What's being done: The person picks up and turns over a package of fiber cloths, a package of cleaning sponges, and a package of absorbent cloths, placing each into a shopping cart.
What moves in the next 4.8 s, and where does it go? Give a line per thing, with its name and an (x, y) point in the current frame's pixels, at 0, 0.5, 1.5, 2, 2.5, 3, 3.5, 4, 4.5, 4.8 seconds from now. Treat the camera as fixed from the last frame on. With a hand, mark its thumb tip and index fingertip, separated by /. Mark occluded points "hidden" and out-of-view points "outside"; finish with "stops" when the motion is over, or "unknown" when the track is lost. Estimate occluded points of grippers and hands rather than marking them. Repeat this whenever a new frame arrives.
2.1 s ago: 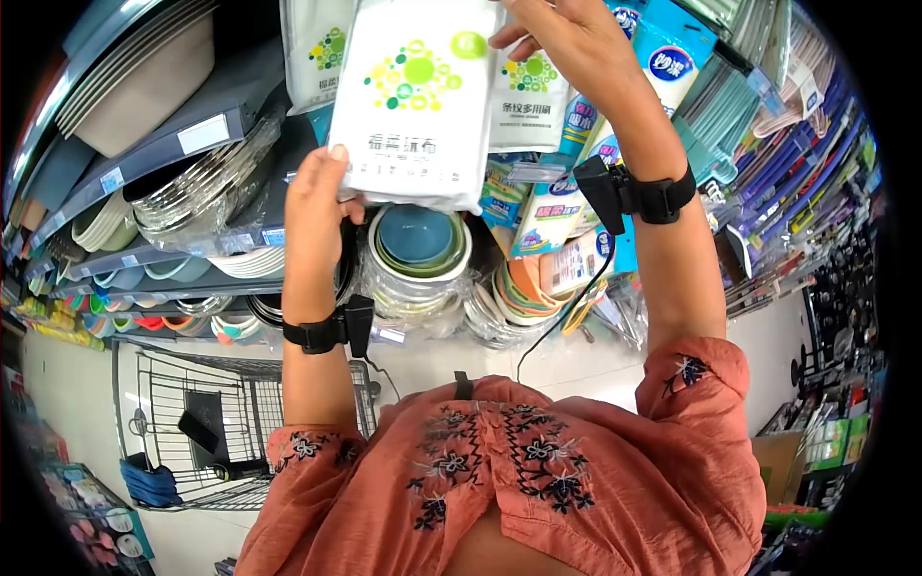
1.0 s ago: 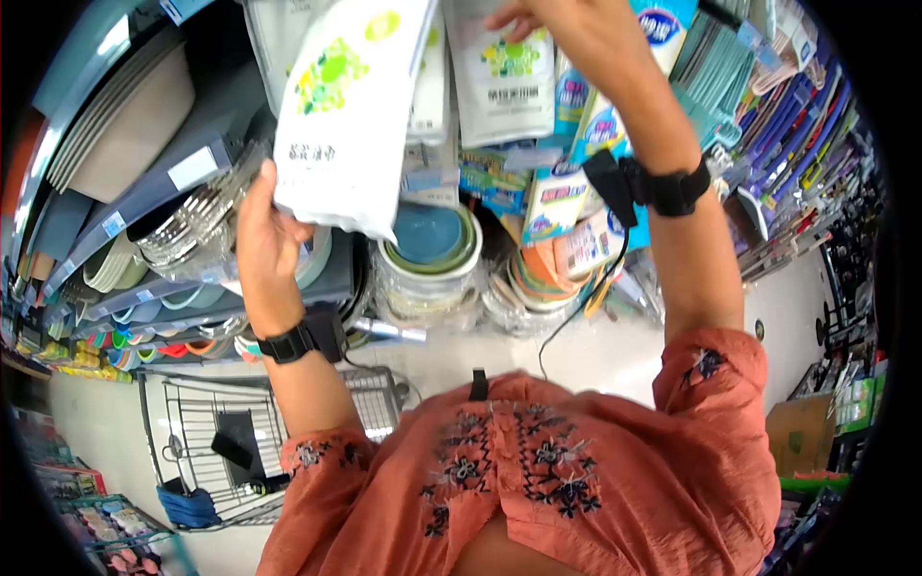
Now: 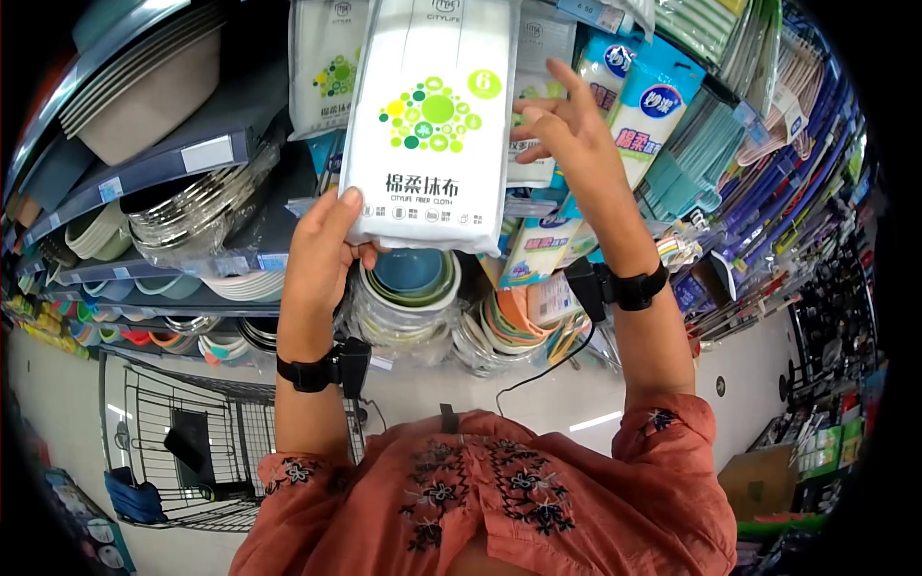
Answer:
white fiber cloth package with green dots: (431, 101) (431, 115) (433, 107) (432, 102) (434, 100) (439, 105) (443, 105) (433, 106) (426, 121) (410, 145)
left hand: (354, 189)/(377, 197) (350, 188)/(375, 194) (358, 190)/(379, 196) (365, 198)/(374, 200) (367, 198)/(377, 199) (368, 201)/(378, 199) (368, 206)/(373, 193) (367, 199)/(386, 184) (362, 205)/(390, 197) (391, 209)/(414, 205)
right hand: (531, 114)/(554, 69) (483, 213)/(477, 165) (485, 215)/(474, 174) (482, 214)/(471, 185) (484, 214)/(470, 185) (491, 214)/(478, 191) (495, 216)/(480, 197) (473, 229)/(461, 196) (463, 224)/(444, 191) (473, 216)/(439, 184)

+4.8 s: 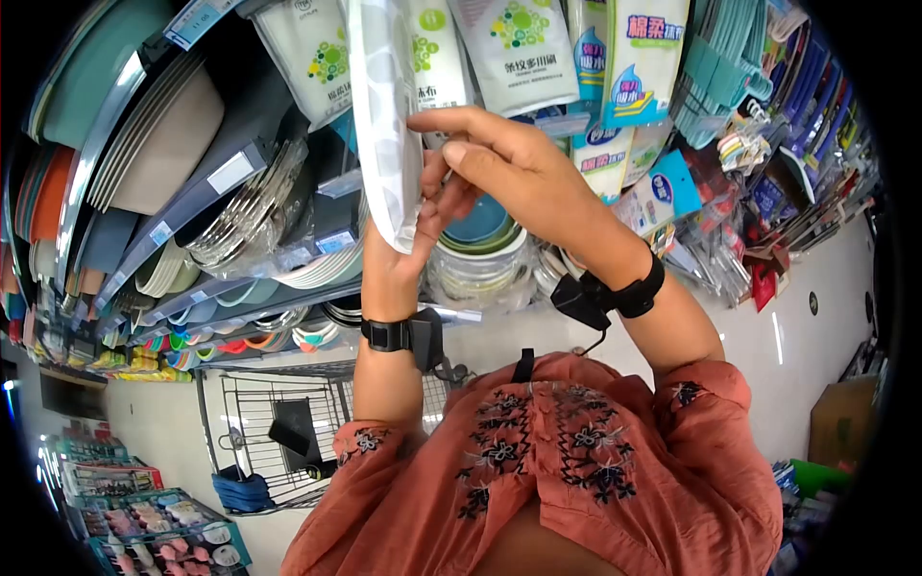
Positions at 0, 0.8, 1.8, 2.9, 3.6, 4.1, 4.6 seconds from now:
white fiber cloth package with green dots: (383, 101) (398, 76) (410, 56) (404, 54) (389, 84) (411, 72) (412, 54)
left hand: (397, 166)/(422, 155) (416, 171)/(443, 152) (462, 168)/(472, 160) (448, 155)/(468, 160) (440, 157)/(469, 161) (385, 155)/(420, 134) (379, 160)/(409, 143)
right hand: (454, 149)/(416, 128) (474, 173)/(442, 133) (497, 206)/(468, 130) (527, 173)/(505, 114) (542, 139)/(501, 88) outside outside

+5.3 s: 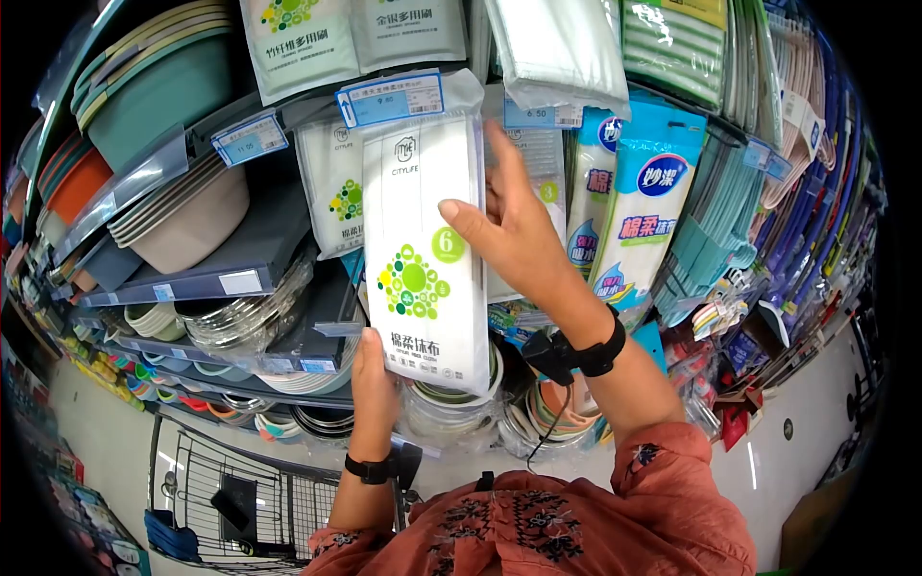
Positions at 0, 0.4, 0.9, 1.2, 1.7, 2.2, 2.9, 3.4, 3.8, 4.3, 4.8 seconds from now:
white fiber cloth package with green dots: (425, 248) (419, 251) (408, 300) (451, 312) (501, 306) (504, 309) (512, 311) (517, 310) (515, 312) (511, 321) (507, 328)
white fiber cloth package with green dots: (432, 223) (432, 223) (432, 223) (432, 223) (413, 205) (409, 209) (397, 228) (396, 246) (396, 265) (388, 279) (376, 290)
left hand: (365, 329)/(399, 332) (365, 346)/(379, 344) (314, 334)/(357, 327) (362, 239)/(360, 228) (408, 190)/(384, 188) (405, 198)/(400, 192) (381, 201)/(383, 198) (379, 218)/(381, 215) (375, 247)/(376, 234) (366, 277)/(369, 259) (374, 312)/(368, 271)
right hand: (445, 209)/(485, 132) (455, 252)/(449, 217) (452, 314)/(434, 267) (488, 317)/(478, 289) (531, 313)/(525, 289) (539, 318)/(529, 293) (550, 318)/(536, 294) (563, 317)/(543, 291) (565, 318)/(540, 292) (564, 333)/(537, 303) (571, 345)/(541, 310)

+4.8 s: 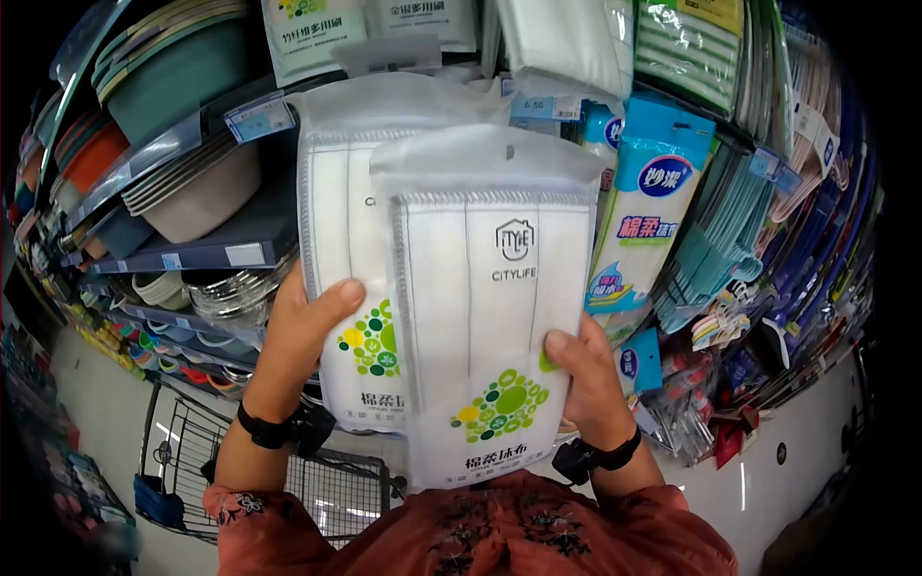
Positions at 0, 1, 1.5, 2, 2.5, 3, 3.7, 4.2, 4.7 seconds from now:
white fiber cloth package with green dots: (497, 317) (357, 410) (260, 497) (322, 483) (331, 484) (344, 479) stops
pair of white fiber cloth packages: hidden (440, 175) (440, 175) (440, 175) (440, 175) (440, 175) (433, 171) (430, 176) (403, 187)
left hand: (359, 285)/(360, 247) (331, 440)/(323, 414) (244, 500)/(249, 498) (307, 487)/(316, 493) (350, 489)/(350, 495) (302, 350)/(310, 328) (420, 156)/(399, 164) (416, 169)/(415, 164) (382, 157)/(396, 168)
right hand: (551, 335)/(527, 299) (373, 396)/(380, 382) (339, 422)/(338, 414) (374, 406)/(374, 406) (381, 410)/(384, 408) (399, 381)/(397, 382) (501, 363)/(488, 363) (478, 367)/(467, 371) (472, 369)/(463, 372)

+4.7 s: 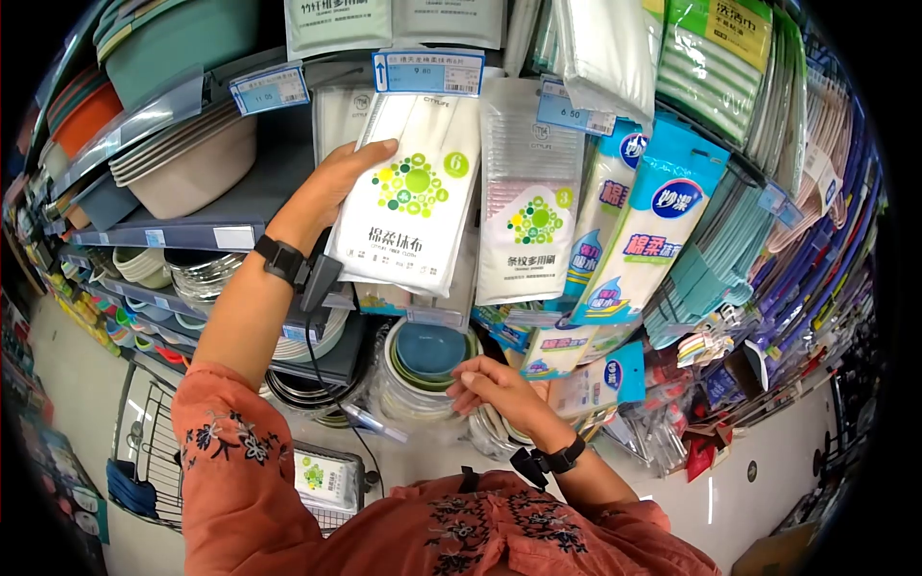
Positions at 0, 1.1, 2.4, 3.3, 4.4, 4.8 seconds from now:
pair of white fiber cloth packages: (411, 180) (410, 255) (309, 415) (231, 478) stops
left hand: (395, 146)/(405, 159) (364, 234)/(381, 227) (307, 416)/(324, 389) (241, 471)/(285, 434) (230, 460)/(263, 428) (220, 485)/(226, 465)
right hand: (467, 375)/(456, 376) (482, 324)/(459, 281) (408, 508)/(367, 417) (366, 551)/(327, 534) unknown

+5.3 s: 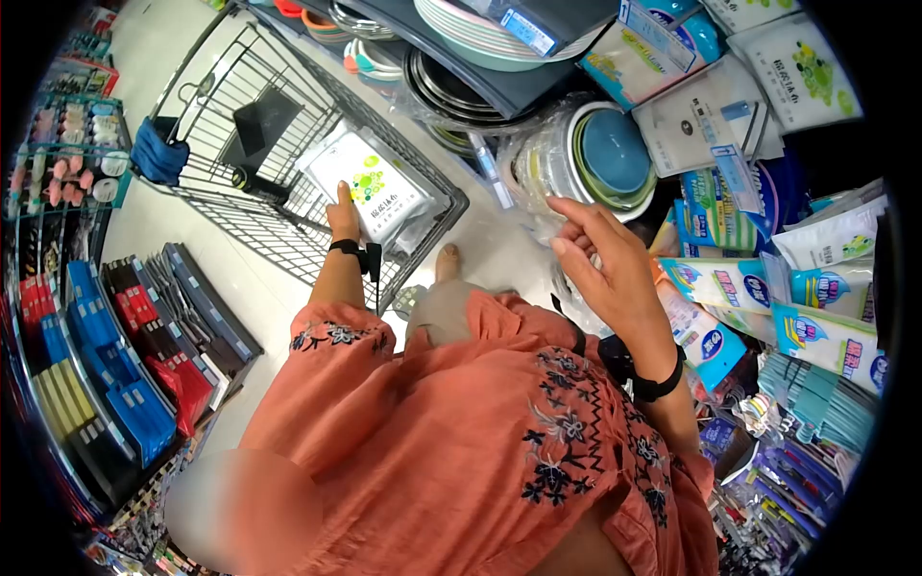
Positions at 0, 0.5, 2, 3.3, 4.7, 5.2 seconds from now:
pair of white fiber cloth packages: (364, 184) (385, 176) stops
white fiber cloth packages with green dots: (807, 72) (807, 72) (820, 72) (828, 88) (614, 140) (272, 163)
left hand: (343, 182)/(346, 204) (396, 166)/(391, 174) unknown
right hand: (559, 245)/(556, 203) (587, 228)/(587, 188) (698, 347)/(704, 319) (684, 324)/(686, 287) (709, 388)/(707, 249) (607, 240)/(580, 181)

